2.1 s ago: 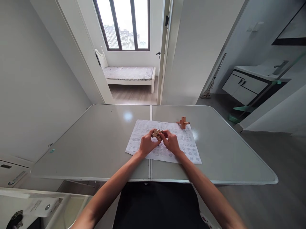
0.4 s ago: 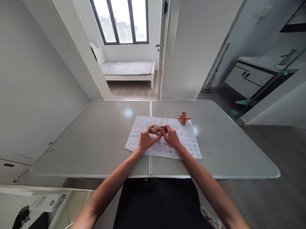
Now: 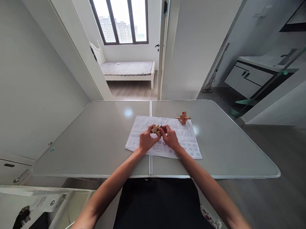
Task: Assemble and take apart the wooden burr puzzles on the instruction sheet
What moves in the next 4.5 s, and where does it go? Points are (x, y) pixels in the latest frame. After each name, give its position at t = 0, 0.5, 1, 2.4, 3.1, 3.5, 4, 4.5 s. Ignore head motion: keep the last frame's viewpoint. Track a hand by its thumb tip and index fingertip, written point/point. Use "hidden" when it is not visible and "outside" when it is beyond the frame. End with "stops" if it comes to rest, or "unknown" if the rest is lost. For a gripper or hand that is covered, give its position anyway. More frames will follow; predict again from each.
left hand: (169, 132)/(166, 124) (169, 131)/(164, 123) (169, 132)/(166, 123) (169, 133)/(166, 124) (173, 133)/(168, 123) (174, 135)/(170, 125) stops
right hand: (170, 126)/(170, 128) (169, 127)/(170, 127) (170, 127)/(170, 128) (165, 131)/(171, 130) (174, 122)/(172, 126) (172, 124)/(169, 128) stops

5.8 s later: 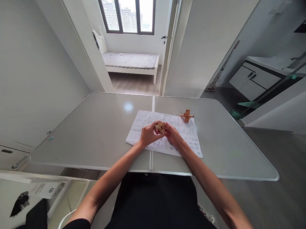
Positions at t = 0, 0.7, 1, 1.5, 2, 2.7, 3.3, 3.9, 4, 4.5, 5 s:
small light wooden burr puzzle: (161, 128) (159, 126) (158, 125) (160, 125) (161, 128) (175, 119) (181, 119) stops
left hand: (173, 131)/(171, 121) (169, 130)/(168, 120) (173, 128)/(168, 119) (175, 130)/(174, 121) (176, 132)/(174, 121) (155, 117)/(155, 112) (151, 118)/(151, 112) stops
right hand: (176, 120)/(168, 123) (168, 126)/(171, 129) (172, 123)/(172, 125) (174, 123)/(172, 125) (174, 122)/(177, 131) (184, 116)/(183, 120) (190, 116)/(187, 120) (184, 116)/(184, 120) (181, 117)/(182, 121) (174, 120)/(176, 124) (174, 120)/(175, 124)

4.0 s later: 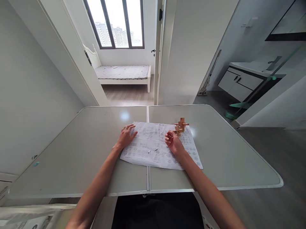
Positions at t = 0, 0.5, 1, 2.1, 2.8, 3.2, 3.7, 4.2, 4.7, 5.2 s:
right hand: (178, 128)/(179, 131) (171, 131)/(173, 136) (170, 132)/(172, 136) (170, 132)/(172, 136) (169, 132)/(171, 136) (169, 132)/(172, 137) (185, 121)/(186, 125) (197, 121)/(196, 122) (197, 121)/(195, 121) (197, 121)/(197, 124)

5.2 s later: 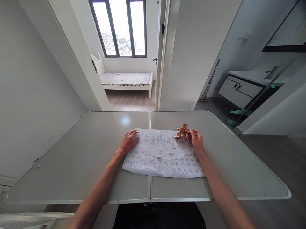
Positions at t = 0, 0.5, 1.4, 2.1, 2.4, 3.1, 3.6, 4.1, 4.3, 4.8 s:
brown wooden cross puzzle of flat slats: (185, 130) (185, 128) (155, 140) (151, 143) stops
left hand: (149, 135)/(150, 130) (149, 135)/(150, 131) (153, 133)/(161, 132) (157, 135)/(163, 136) (162, 147)/(164, 135) (166, 152)/(164, 135) (166, 151)/(162, 133) (164, 149)/(164, 135) stops
right hand: (199, 127)/(199, 129) (198, 127)/(201, 130) (171, 137)/(172, 137) (165, 142)/(165, 140) (165, 142)/(166, 142) (167, 140)/(167, 140) (167, 138)/(167, 137) (161, 149)/(164, 134) (161, 149)/(163, 134) (164, 145)/(165, 133)

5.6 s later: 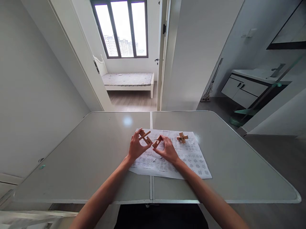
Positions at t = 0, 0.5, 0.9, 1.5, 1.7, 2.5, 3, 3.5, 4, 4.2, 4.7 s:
brown wooden cross puzzle of flat slats: (147, 139) (148, 140) (149, 141) (154, 144) (153, 144) (152, 143) (152, 142) (153, 144) stops
flat notched wooden slat: hidden hidden hidden hidden hidden hidden hidden hidden hidden (141, 131) (148, 140)
left hand: (161, 140)/(153, 127) (163, 142)/(156, 128) (164, 143)/(157, 129) (167, 149)/(164, 133) (167, 149)/(164, 133) (163, 140)/(161, 139) (161, 139)/(160, 136) (161, 138)/(163, 133) (158, 136)/(162, 132) (151, 131)/(154, 131) (159, 136)/(157, 140)
right hand: (164, 145)/(168, 132) (162, 149)/(163, 137) (164, 147)/(164, 136) (164, 144)/(163, 146) (165, 143)/(165, 145) (164, 143)/(164, 145) (163, 143)/(163, 145) (163, 144)/(163, 147) (163, 145)/(164, 148) (162, 146)/(164, 148) (170, 139)/(173, 145)

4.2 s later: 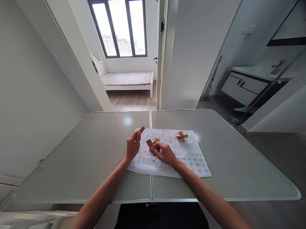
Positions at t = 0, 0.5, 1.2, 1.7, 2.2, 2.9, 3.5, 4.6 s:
brown wooden cross puzzle of flat slats: (152, 146) (154, 145) (154, 145) (154, 145) (151, 144) (145, 141) (139, 136) (141, 137)
flat notched wooden slat: (141, 131) (148, 140) (148, 141) (148, 142) (147, 144) hidden hidden hidden
left hand: (151, 131)/(154, 130) (158, 136)/(157, 139) (158, 137)/(156, 140) (158, 138)/(155, 142) (157, 136)/(156, 136) (162, 141)/(161, 134) (157, 137)/(154, 131) (158, 138)/(153, 129)
right hand: (162, 146)/(164, 148) (170, 138)/(173, 144) (171, 140)/(173, 144) (171, 140)/(173, 141) (167, 143)/(167, 144) (168, 144)/(165, 142) (167, 146)/(165, 145) (168, 148)/(167, 149)

